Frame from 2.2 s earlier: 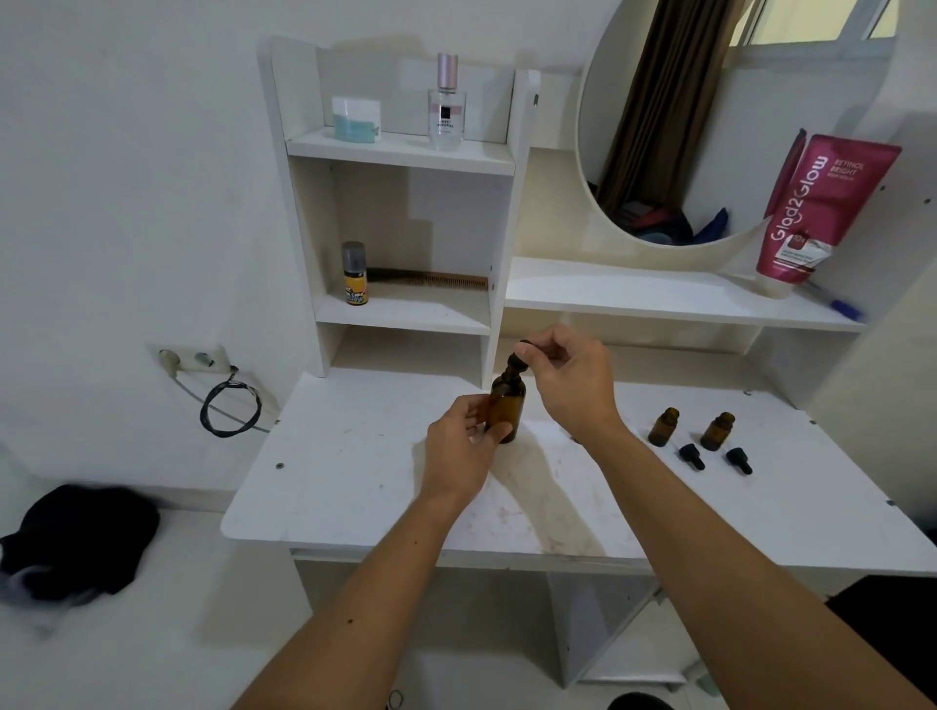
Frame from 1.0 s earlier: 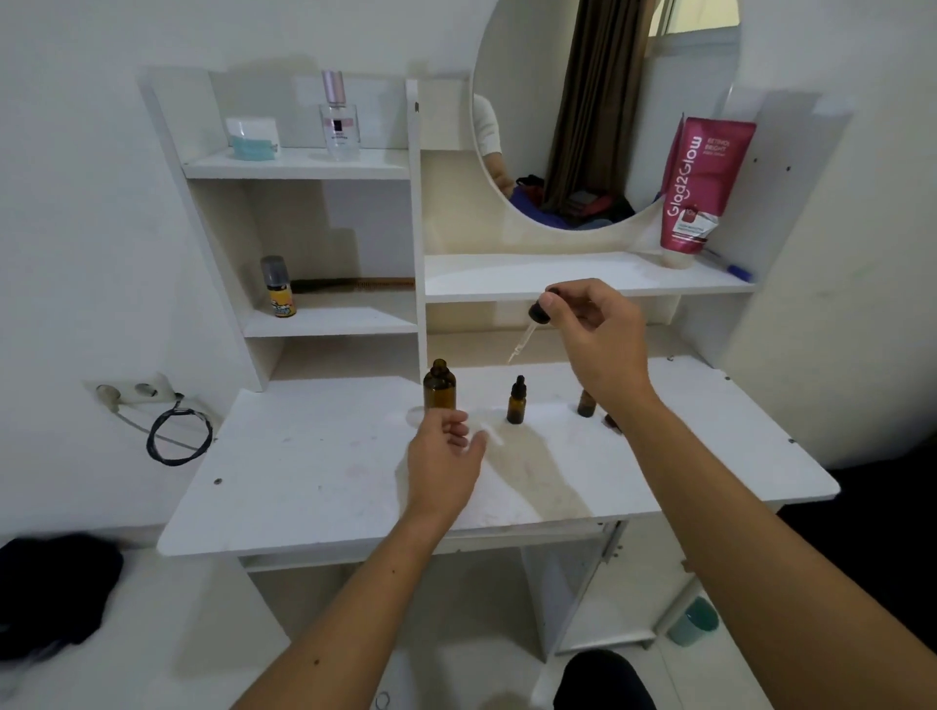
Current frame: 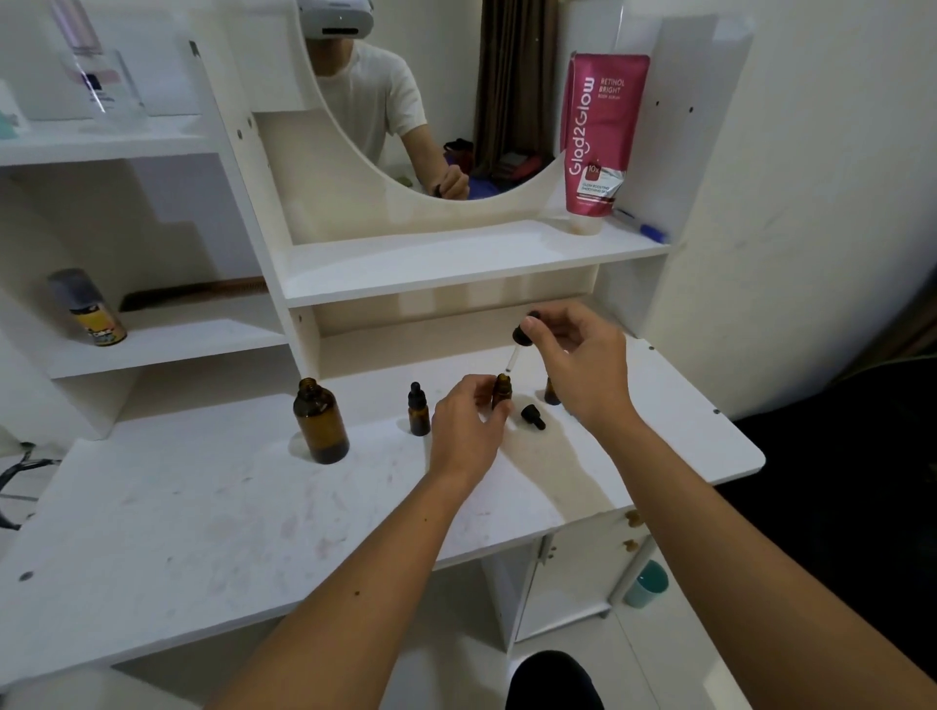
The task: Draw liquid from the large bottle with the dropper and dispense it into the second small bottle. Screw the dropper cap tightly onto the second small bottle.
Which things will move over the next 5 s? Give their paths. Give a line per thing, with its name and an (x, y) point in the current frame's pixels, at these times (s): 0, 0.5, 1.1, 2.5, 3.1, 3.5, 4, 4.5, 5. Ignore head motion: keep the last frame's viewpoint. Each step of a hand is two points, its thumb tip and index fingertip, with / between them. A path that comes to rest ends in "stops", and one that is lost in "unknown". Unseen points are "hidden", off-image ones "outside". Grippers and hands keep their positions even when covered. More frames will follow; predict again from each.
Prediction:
large black-capped glass dropper: (524, 334) (507, 352) (508, 351) (299, 338) (306, 386) stops
small black dropper cap: (533, 417) (533, 417) (533, 417) (533, 417) (533, 417) (533, 417) (533, 417) (533, 415) (551, 399)
left hand: (507, 400)/(498, 379) (506, 399)/(499, 382) (505, 400)/(486, 377) (332, 442)/(303, 418) (331, 442)/(302, 418) (320, 456)/(278, 438) (461, 448)/(442, 421) (494, 416)/(475, 383) (508, 401)/(497, 382)
right hand: (531, 322)/(533, 322) (512, 337)/(511, 342) (514, 338)/(513, 337) (300, 325)/(301, 316) (301, 375)/(307, 359) (362, 368)/(371, 345) (526, 406)/(534, 389) (534, 423)/(546, 414) (563, 406)/(564, 393)

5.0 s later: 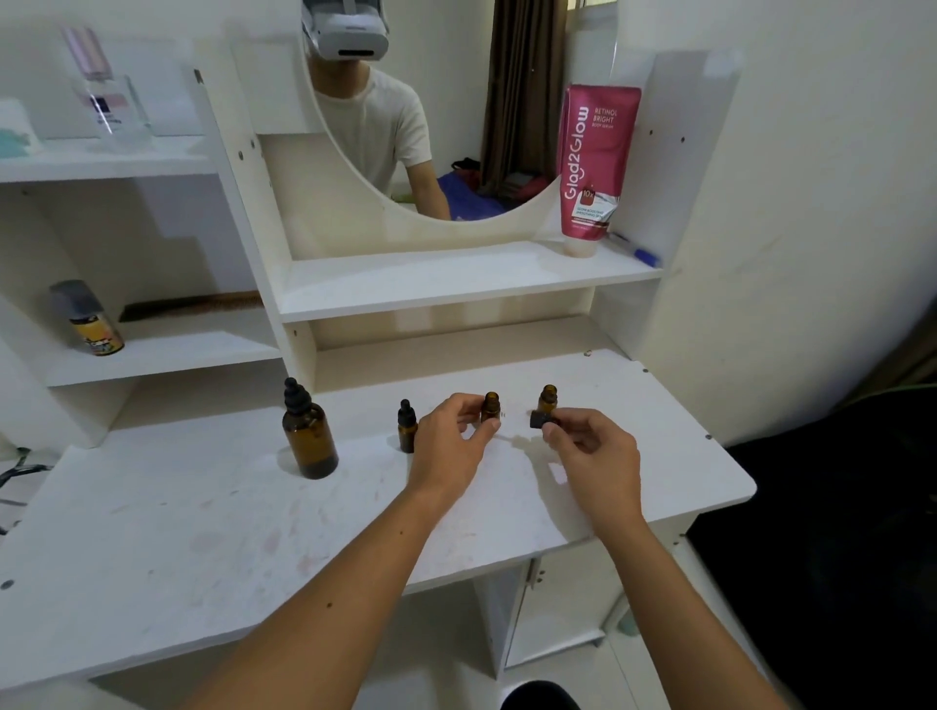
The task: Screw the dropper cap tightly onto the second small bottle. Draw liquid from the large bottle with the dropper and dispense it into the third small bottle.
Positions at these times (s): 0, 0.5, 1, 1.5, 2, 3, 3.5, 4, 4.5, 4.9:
small black dropper cap: (540, 420) (522, 380) (496, 388) (492, 394) stops
left hand: (498, 420)/(488, 401) (496, 421)/(488, 405) (493, 420)/(488, 405) (488, 422)/(489, 407) (479, 425)/(484, 408) (487, 420)/(485, 406) (481, 424)/(484, 408) (486, 435)/(469, 402) (362, 478)/(347, 454) (333, 453)/(294, 426)
right hand: (552, 428)/(554, 415) (537, 383)/(533, 367) (510, 387)/(497, 373) (495, 399)/(490, 386) (491, 392)/(493, 379) (496, 401)/(488, 382) (484, 403)/(494, 396) (491, 400)/(507, 374) (377, 400)/(386, 376) (289, 397)/(294, 380)

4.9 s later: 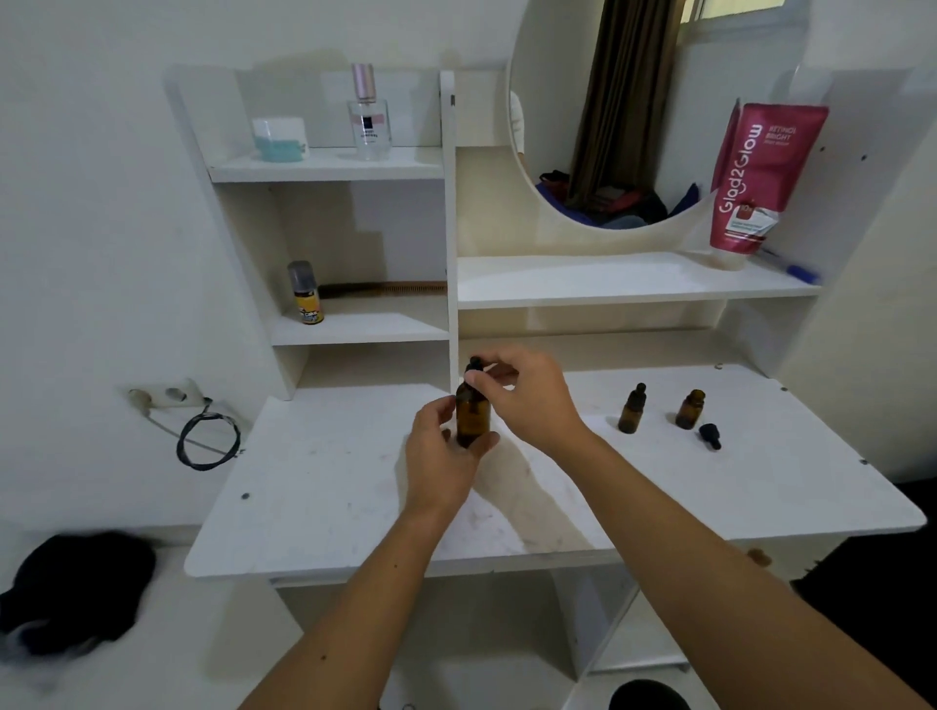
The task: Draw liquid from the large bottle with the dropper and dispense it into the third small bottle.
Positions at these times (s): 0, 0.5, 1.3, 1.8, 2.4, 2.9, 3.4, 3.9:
large black-capped glass dropper: (474, 372) (477, 373) (522, 306) (690, 352) (770, 351) (726, 364) (715, 372) (728, 358)
left hand: (496, 428)/(459, 400) (486, 427)/(460, 405) (492, 431)/(447, 402) (613, 462)/(572, 433) (705, 434)/(671, 394) (695, 411)/(692, 398) (690, 412)/(690, 399) (700, 417)/(683, 398)
right hand: (472, 373)/(472, 359) (476, 363)/(479, 369) (532, 296)/(529, 289) (707, 342)/(704, 335) (787, 345)/(781, 339) (735, 356)/(735, 361) (723, 358)/(722, 366) (735, 347)/(733, 349)

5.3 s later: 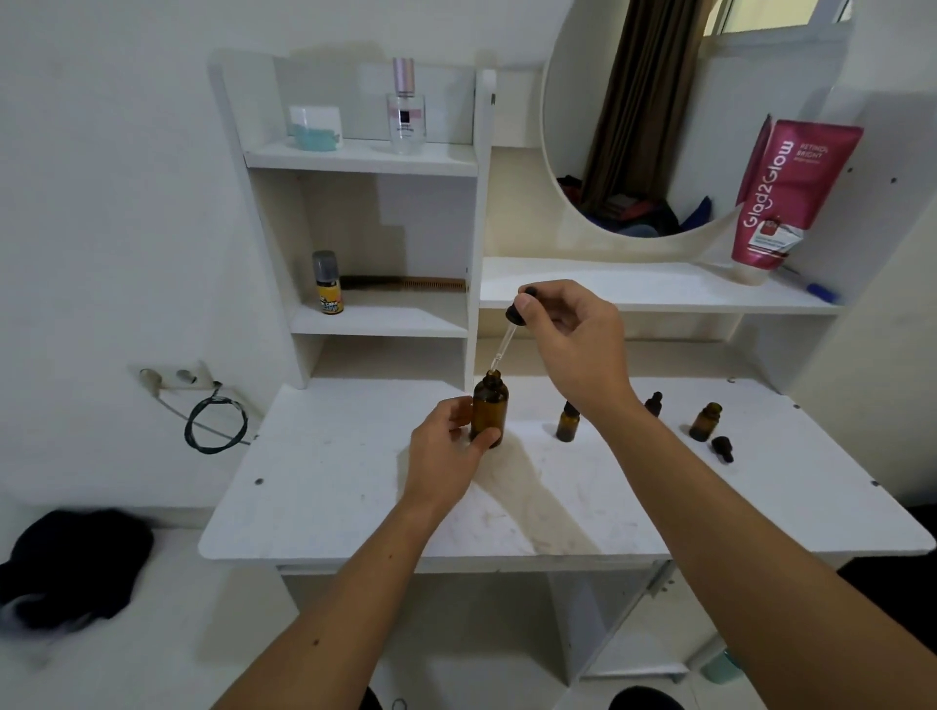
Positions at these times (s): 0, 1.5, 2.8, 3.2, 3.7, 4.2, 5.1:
large black-capped glass dropper: (517, 313) (525, 318) (784, 362) (740, 384) (735, 386) (753, 365) (537, 313)
left hand: (497, 429)/(471, 401) (490, 436)/(459, 408) (720, 437)/(692, 400) (710, 423)/(707, 410) (708, 424)/(706, 411) (714, 436)/(701, 415) (485, 436)/(462, 413)
right hand: (525, 300)/(524, 295) (535, 305)/(533, 298) (799, 354)/(794, 349) (746, 376)/(745, 378) (742, 374)/(740, 378) (762, 356)/(757, 351) (547, 301)/(546, 293)

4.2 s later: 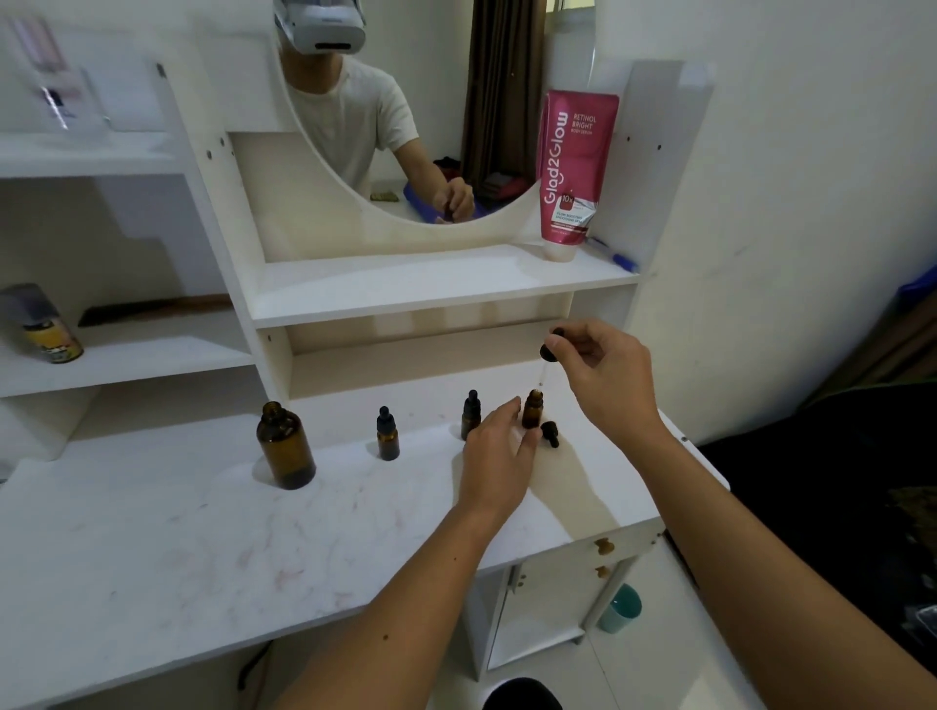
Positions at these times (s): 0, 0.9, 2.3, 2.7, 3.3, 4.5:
large black-capped glass dropper: (550, 350) (267, 339) (256, 393) (258, 332) (510, 364) (555, 362)
left hand: (534, 426)/(525, 404) (268, 483)/(242, 460) (293, 470)/(270, 439) (283, 474)/(248, 455) (469, 490)/(448, 458) (536, 414)/(532, 398)
right hand: (555, 340)/(553, 335) (278, 323)/(284, 311) (256, 380)/(258, 373) (271, 318)/(271, 304) (524, 350)/(522, 339) (557, 351)/(558, 355)

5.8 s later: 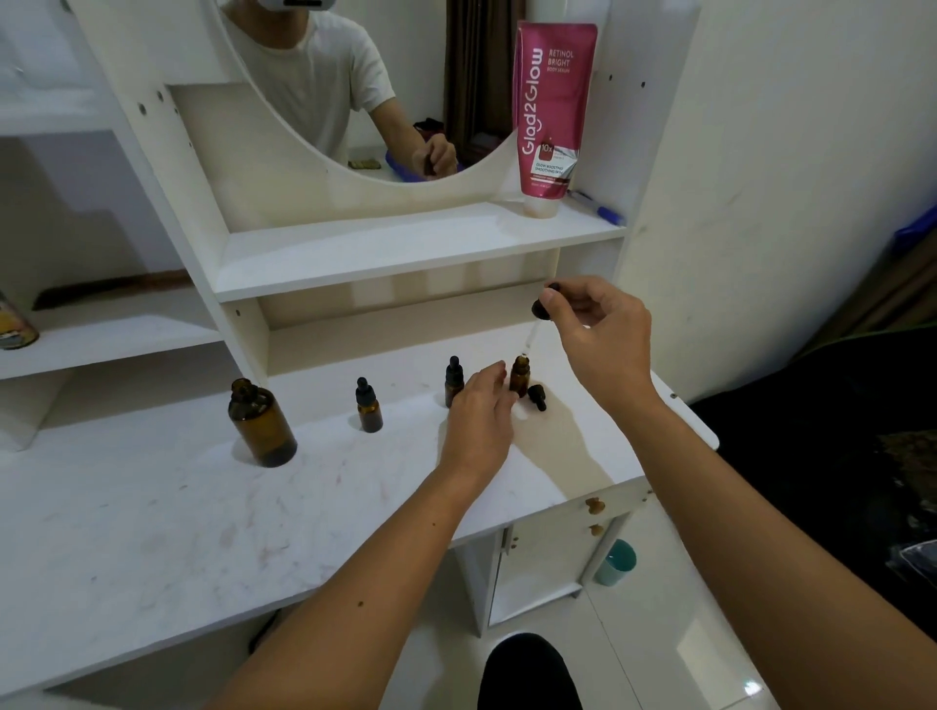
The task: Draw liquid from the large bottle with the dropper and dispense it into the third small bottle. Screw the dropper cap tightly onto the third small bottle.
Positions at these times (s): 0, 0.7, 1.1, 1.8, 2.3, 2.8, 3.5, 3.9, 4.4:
large black-capped glass dropper: (543, 307) (367, 332) (238, 307) (235, 375) stops
small black dropper cap: (537, 395) (537, 395) (537, 395) (537, 395) (537, 395) (537, 395) (537, 395) (545, 391) (564, 346)
left hand: (510, 390)/(506, 371) (395, 465)/(382, 428) (259, 463)/(232, 437) (269, 442)/(243, 417) (271, 446)/(231, 417) (340, 450)/(282, 428) (505, 408)/(488, 378) (513, 393)/(495, 364) (523, 385)/(512, 367)
right hand: (548, 294)/(547, 290) (372, 319)/(375, 308) (239, 290)/(245, 280) (224, 363)/(231, 350) (241, 367)/(253, 343) (419, 368)/(427, 346) (525, 406)/(545, 385) (552, 395)/(556, 391) (582, 349)/(572, 332)

